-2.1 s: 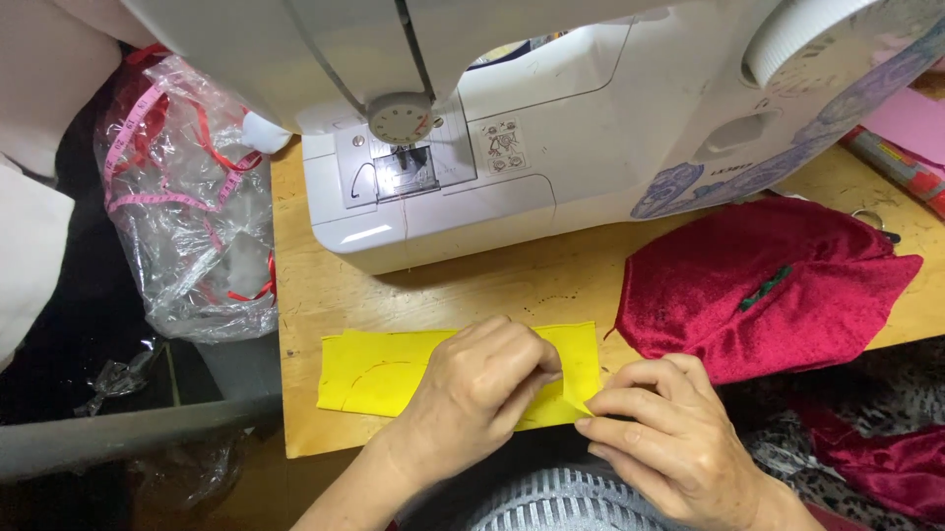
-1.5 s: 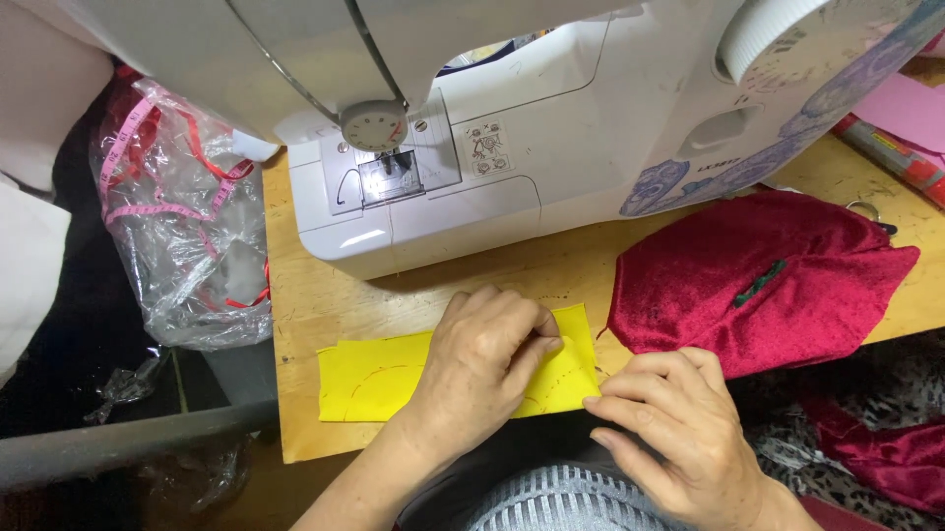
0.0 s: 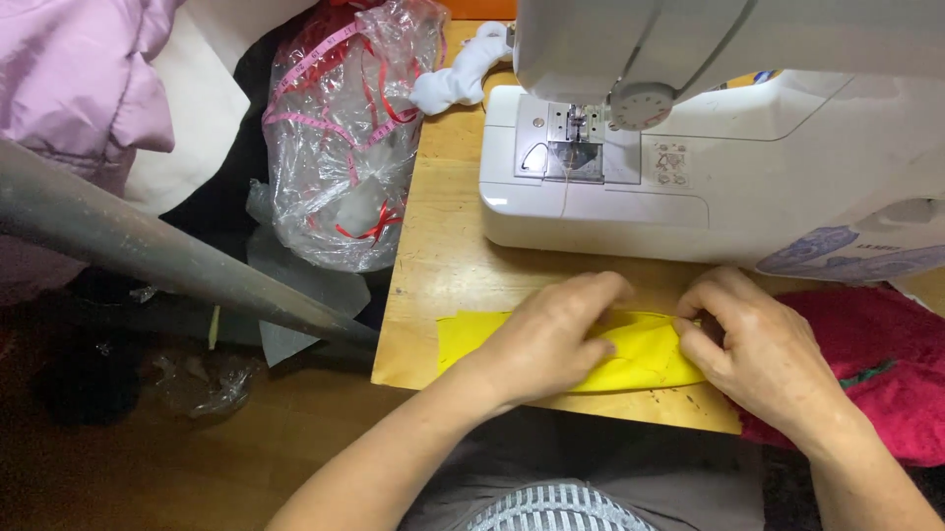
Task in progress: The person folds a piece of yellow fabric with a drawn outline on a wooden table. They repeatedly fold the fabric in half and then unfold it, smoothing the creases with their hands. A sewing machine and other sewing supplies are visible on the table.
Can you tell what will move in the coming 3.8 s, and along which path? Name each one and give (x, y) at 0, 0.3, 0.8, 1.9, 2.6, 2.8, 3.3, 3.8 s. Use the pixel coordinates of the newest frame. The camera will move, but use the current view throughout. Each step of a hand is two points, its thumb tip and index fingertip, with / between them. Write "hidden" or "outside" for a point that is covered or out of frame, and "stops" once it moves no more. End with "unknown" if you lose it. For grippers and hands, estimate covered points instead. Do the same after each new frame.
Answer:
yellow fabric with drawn outline: (573, 351) (577, 349) (580, 346) (605, 349) (744, 355) (674, 410) (583, 346) (580, 337)
left hand: (601, 342)/(629, 302) (521, 345)/(527, 321) (534, 323)/(529, 315) (545, 343)/(546, 336) (525, 364)/(507, 349) (492, 387)/(488, 371) (463, 295)/(458, 298) (480, 379)/(472, 359)
right hand: (687, 327)/(688, 320) (699, 322)/(698, 320) (704, 325)/(701, 307) (777, 341)/(786, 330) outside outside (733, 335)/(715, 312) (688, 413)/(685, 387)

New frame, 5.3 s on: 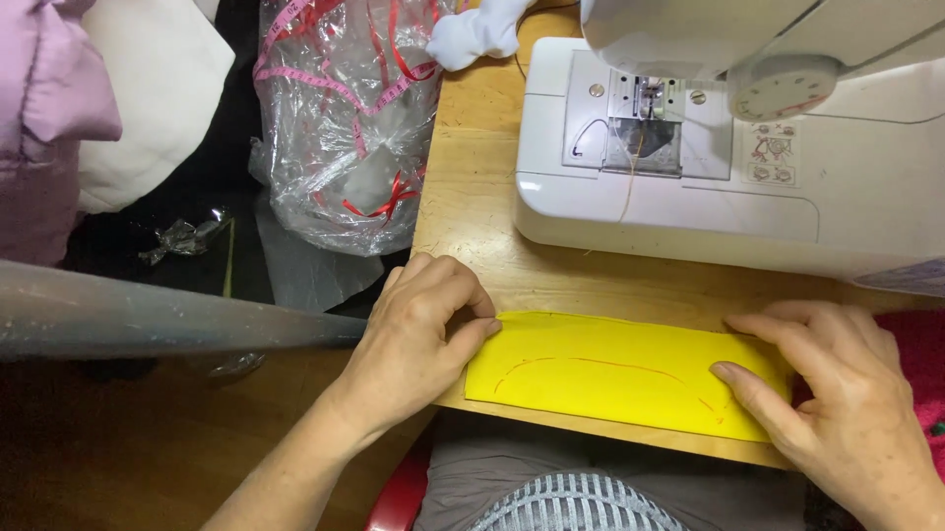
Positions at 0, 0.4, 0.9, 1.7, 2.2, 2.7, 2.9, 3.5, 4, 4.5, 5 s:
yellow fabric with drawn outline: (626, 373) (620, 375) (627, 371) (628, 390) (629, 393) (629, 394) (630, 395) (634, 398) (633, 395) (634, 397) (639, 390)
left hand: (491, 321)/(481, 324) (484, 336)/(487, 319) (517, 335)/(499, 320) (500, 422)/(498, 422) (506, 428)/(498, 425) (505, 414)/(507, 419) (511, 416)/(502, 426) (513, 406)/(500, 411) (515, 382)/(505, 387) (512, 372)/(501, 374) (520, 309)/(512, 317)
right hand: (727, 376)/(736, 325) (725, 372)/(732, 329) (744, 380)/(752, 333) (757, 454)/(751, 438) (753, 458)/(754, 445) (745, 462)/(758, 450) (741, 463)/(754, 451) (761, 447)/(763, 431) (774, 425)/(777, 415) (770, 432)/(779, 425) (804, 379)/(806, 380)

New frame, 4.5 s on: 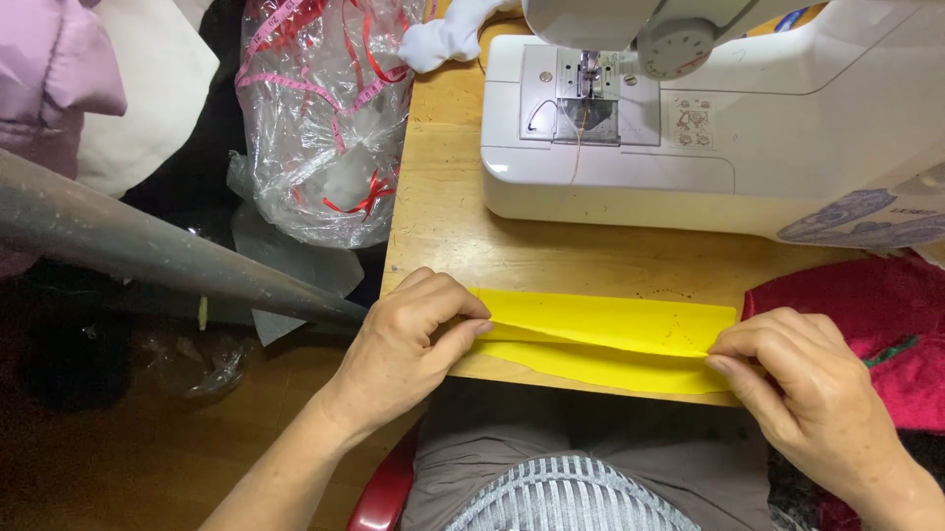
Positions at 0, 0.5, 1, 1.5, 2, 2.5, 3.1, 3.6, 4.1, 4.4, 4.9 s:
left hand: (485, 323)/(476, 326) (488, 261)/(482, 268) (493, 321)/(480, 325) (500, 300)/(485, 304) (494, 308)/(485, 305) (481, 324)/(480, 337) (496, 318)/(488, 326) (493, 314)/(482, 320) (490, 338)/(487, 348) (488, 338)/(480, 358) (517, 370)/(506, 344)
right hand: (714, 364)/(722, 358) (735, 312)/(737, 312) (717, 357)/(712, 348) (711, 333)/(715, 326) (715, 358)/(710, 348) (703, 378)/(704, 360) (715, 354)/(708, 345) (713, 345)/(709, 334) (715, 365)/(710, 350) (736, 342)/(722, 338) (724, 375)/(713, 362)

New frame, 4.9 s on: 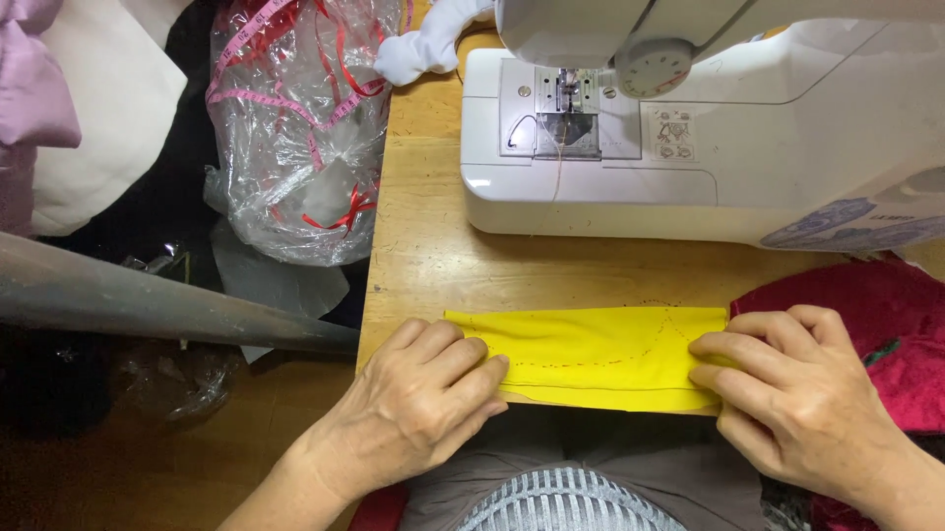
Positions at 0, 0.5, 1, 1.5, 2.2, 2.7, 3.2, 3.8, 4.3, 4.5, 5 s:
left hand: (505, 397)/(493, 370) (481, 357)/(449, 365) (435, 320)/(431, 320) (551, 413)/(553, 341) (601, 432)/(545, 342) (556, 378)/(554, 343) (587, 353)/(584, 381) (602, 349)/(591, 352) (585, 332)/(599, 324) (587, 338)/(600, 322) (577, 357)/(586, 371)
right hand: (714, 389)/(703, 376) (656, 384)/(636, 358) (657, 384)/(635, 357) (659, 383)/(635, 358) (656, 384)/(635, 358) (669, 388)/(663, 366) (684, 387)/(685, 376) (668, 393)/(680, 357) (673, 349)/(676, 343) (670, 352)/(673, 346) (674, 370)/(670, 360)

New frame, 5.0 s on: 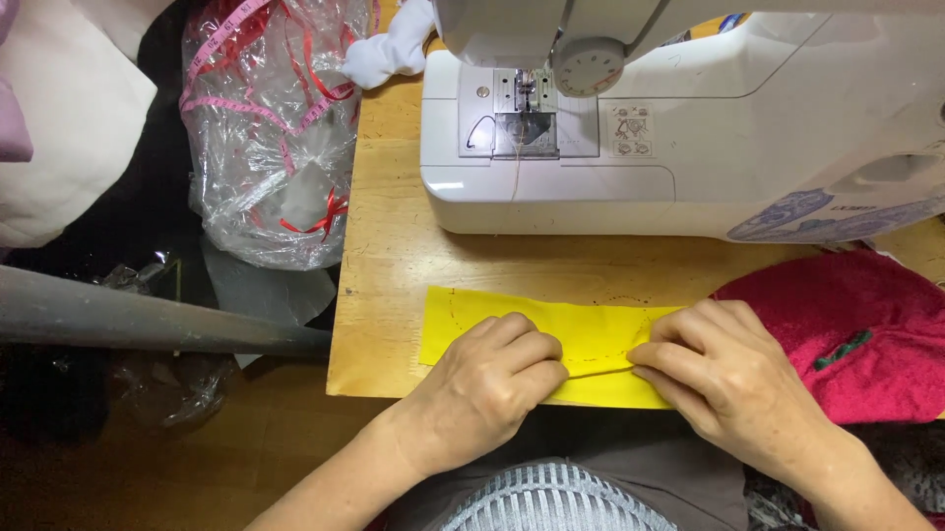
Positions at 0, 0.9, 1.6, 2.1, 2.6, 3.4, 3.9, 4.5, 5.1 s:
left hand: (543, 360)/(551, 374) (546, 340)/(556, 328) (552, 355)/(554, 346) (528, 358)/(558, 337) (551, 336)/(544, 346) (544, 366)/(551, 371) (551, 355)/(552, 359) (598, 421)/(569, 367) (588, 429)/(611, 353)
right hand: (643, 370)/(639, 360) (644, 354)/(653, 351) (641, 365)/(655, 365) (652, 362)/(656, 359) (651, 358)/(657, 355) (666, 378)/(655, 364) (664, 366)/(663, 350) (668, 378)/(659, 363) (690, 368)/(681, 327)

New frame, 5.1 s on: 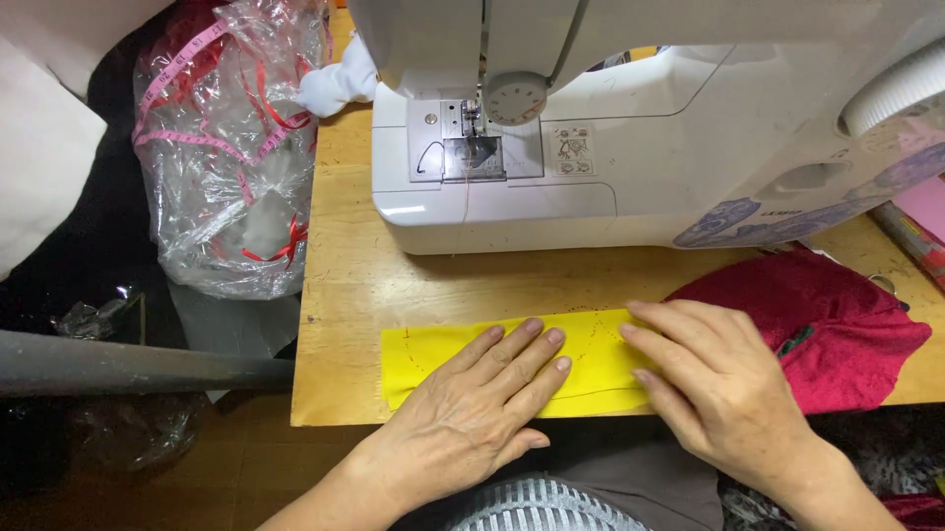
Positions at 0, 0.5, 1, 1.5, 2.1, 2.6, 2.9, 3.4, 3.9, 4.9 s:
yellow fabric with drawn outline: (523, 367) (517, 365) (537, 357) (553, 352) (532, 358) (511, 358) (500, 365) (486, 369) (475, 377) (500, 381)
left hand: (548, 439)/(565, 363) (569, 460)/(559, 358) (639, 354)/(630, 382) (601, 306)/(598, 295) (568, 317)/(560, 301) (376, 384)/(371, 389) (377, 402)/(368, 406) (369, 419)/(349, 432) (368, 378)/(357, 381) (397, 348)/(397, 346)
right hand: (638, 372)/(628, 333) (676, 353)/(668, 335) (701, 364)/(709, 349) (713, 338)/(722, 334) (639, 313)/(638, 295) (588, 353)/(586, 340) (451, 391)/(439, 376) (444, 389)/(403, 370) (426, 398)/(399, 374) (422, 393)/(448, 391)

